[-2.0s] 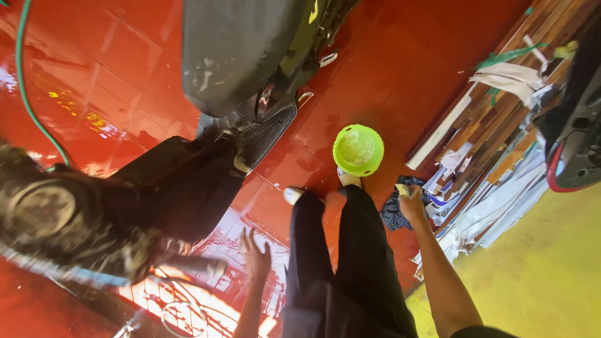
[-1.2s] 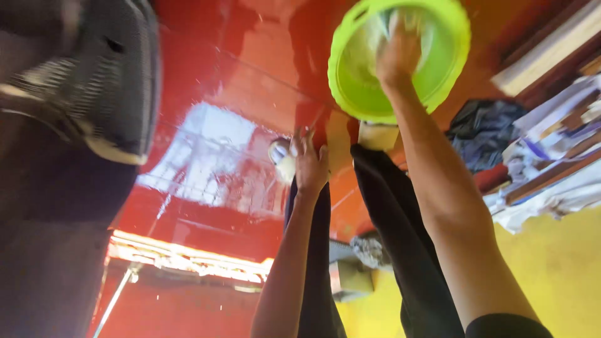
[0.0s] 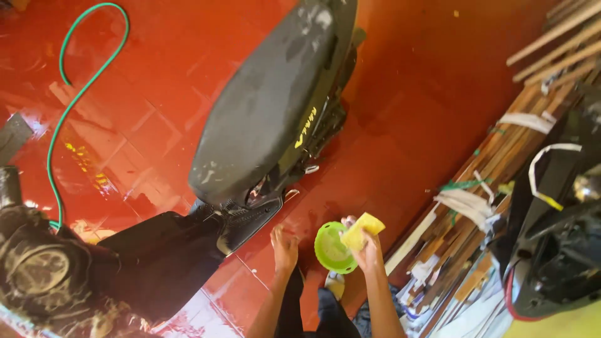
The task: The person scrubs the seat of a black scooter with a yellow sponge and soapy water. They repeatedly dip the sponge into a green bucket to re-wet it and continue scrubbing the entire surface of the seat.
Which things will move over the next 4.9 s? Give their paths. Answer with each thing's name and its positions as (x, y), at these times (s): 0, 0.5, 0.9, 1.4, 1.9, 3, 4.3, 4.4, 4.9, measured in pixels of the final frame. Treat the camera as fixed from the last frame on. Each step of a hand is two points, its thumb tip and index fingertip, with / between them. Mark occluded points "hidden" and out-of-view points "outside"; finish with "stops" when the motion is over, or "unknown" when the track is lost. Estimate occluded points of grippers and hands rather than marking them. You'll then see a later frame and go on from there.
yellow sponge: (362, 231) (281, 97) (251, 94) (267, 47) (288, 43) (237, 109) (237, 109) (237, 119) (237, 167)
left hand: (295, 237)/(285, 226) (248, 145)/(223, 134) (252, 146)/(223, 132) (248, 141)/(222, 132) (266, 128)/(241, 133) (253, 91)/(231, 92) (248, 95)/(232, 94) (266, 71)/(249, 63) (234, 154)/(213, 154)
right hand: (360, 225)/(360, 216) (275, 110)/(277, 83) (253, 105)/(246, 81) (268, 49)/(265, 26) (285, 42)/(283, 23) (270, 69)/(259, 55) (272, 69)/(262, 54) (272, 67)/(259, 52) (266, 62)/(256, 48)

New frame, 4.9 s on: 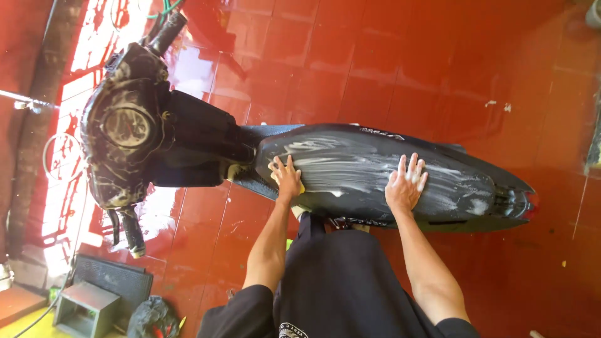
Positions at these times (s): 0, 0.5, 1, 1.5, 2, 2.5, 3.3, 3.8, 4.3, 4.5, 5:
yellow sponge: (291, 180) (343, 178) (413, 174) (411, 166) hidden hidden (390, 156) (318, 131) (282, 137) (314, 153) (450, 180)
left hand: (300, 170)/(290, 154) (336, 173)/(335, 156) (303, 174)/(275, 142) (287, 154)/(270, 143) (324, 161)/(316, 144) (326, 166)/(314, 151) (320, 160)/(313, 145) (305, 161)/(297, 145) (278, 153)/(267, 141) stops
right hand: (395, 172)/(404, 156) (333, 192)/(337, 167) (398, 174)/(414, 158) (396, 166)/(413, 150) (338, 179)/(340, 162) (414, 194)/(425, 177) (376, 161)/(384, 143) (306, 134)/(310, 121) (273, 141)/(278, 138) (306, 159)/(307, 145) (435, 179)/(449, 164)

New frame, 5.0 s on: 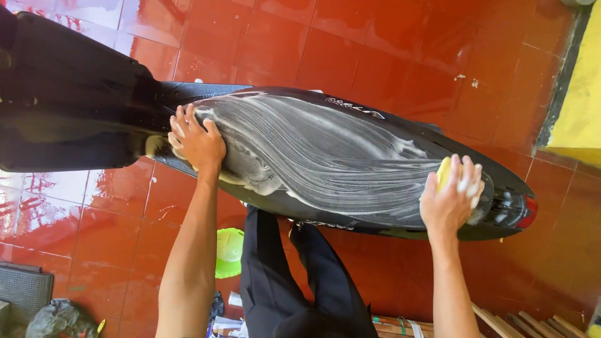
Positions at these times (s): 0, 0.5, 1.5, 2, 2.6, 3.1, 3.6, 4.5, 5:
yellow sponge: (452, 177) (325, 130) (312, 161) (393, 176) (338, 192) (410, 175) (427, 168) (487, 183) (335, 191)
right hand: (430, 173)/(454, 155) (311, 143)/(318, 114) (314, 166)/(313, 144) (383, 173)/(379, 163) (327, 195)/(335, 176) (399, 175)/(413, 151) (405, 170)/(433, 153) (467, 188)/(489, 167) (331, 200)/(330, 178)

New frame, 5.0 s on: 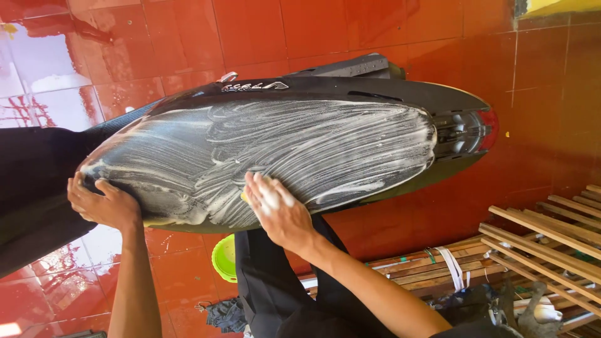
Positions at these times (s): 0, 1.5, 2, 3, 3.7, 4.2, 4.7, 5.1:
yellow sponge: (257, 194) (285, 182) (387, 130) (335, 136) (262, 194) (257, 180) (128, 207) (256, 175)
left hand: (98, 184)/(83, 172) (94, 186)/(75, 177) (95, 185)/(78, 177) (108, 182)/(79, 177) (300, 199)/(251, 167) (279, 184)/(272, 154) (147, 194)/(116, 191) (280, 171)/(254, 150)
right hand: (256, 206)/(245, 184) (282, 197)/(275, 172) (365, 147)/(385, 118) (313, 155)/(327, 126) (331, 160)/(334, 137) (334, 149)/(329, 126) (332, 160)/(334, 134) (331, 154)/(328, 130)

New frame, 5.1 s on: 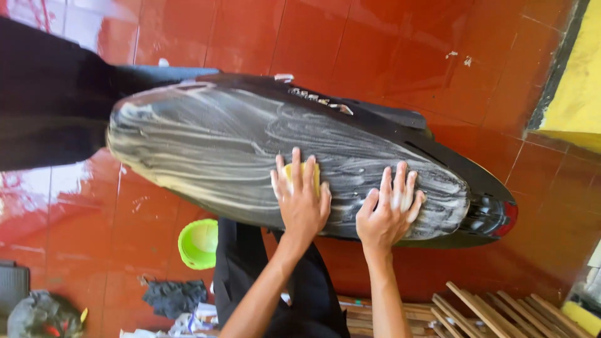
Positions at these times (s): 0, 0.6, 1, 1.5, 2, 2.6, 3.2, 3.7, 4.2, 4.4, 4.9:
yellow sponge: (301, 179) (130, 136) (340, 187) (324, 185) (414, 206) (414, 181) (414, 157) (397, 145) (380, 133) (347, 120) (117, 117)
left hand: (324, 184)/(312, 156) (145, 135)/(120, 119) (362, 198)/(358, 171) (292, 179)/(293, 152) (249, 146)/(229, 118) (227, 142)/(230, 120) (192, 129)/(180, 105) (176, 132)/(165, 108) (173, 133)/(157, 117) (170, 133)/(143, 113) (142, 143)/(145, 143)
right hand: (377, 187)/(386, 166) (377, 183)/(388, 160) (395, 203)/(395, 185) (301, 181)/(328, 156) (416, 195)/(431, 171) (248, 173)/(254, 135) (408, 147)/(443, 133) (181, 90)/(193, 62) (382, 125)/(399, 113) (340, 111)/(356, 97) (104, 116)/(122, 117)

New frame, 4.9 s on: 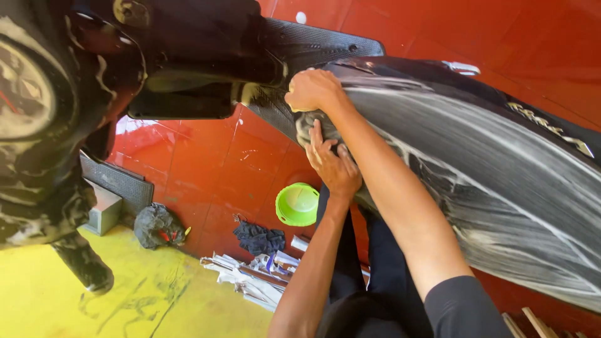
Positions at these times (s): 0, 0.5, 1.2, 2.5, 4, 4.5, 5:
yellow sponge: (297, 100) (335, 84) (335, 84) outside (495, 224) (302, 147) (404, 240)
left hand: (341, 145)/(339, 143) (301, 119)/(298, 98) (265, 158)/(265, 148) (376, 100)/(376, 93) (510, 230)/(524, 198) (303, 144)/(290, 135) (405, 236)/(372, 225)
right hand: (289, 98)/(298, 98) (328, 81)/(335, 71) (331, 70)/(334, 70) outside outside outside (598, 263)/outside

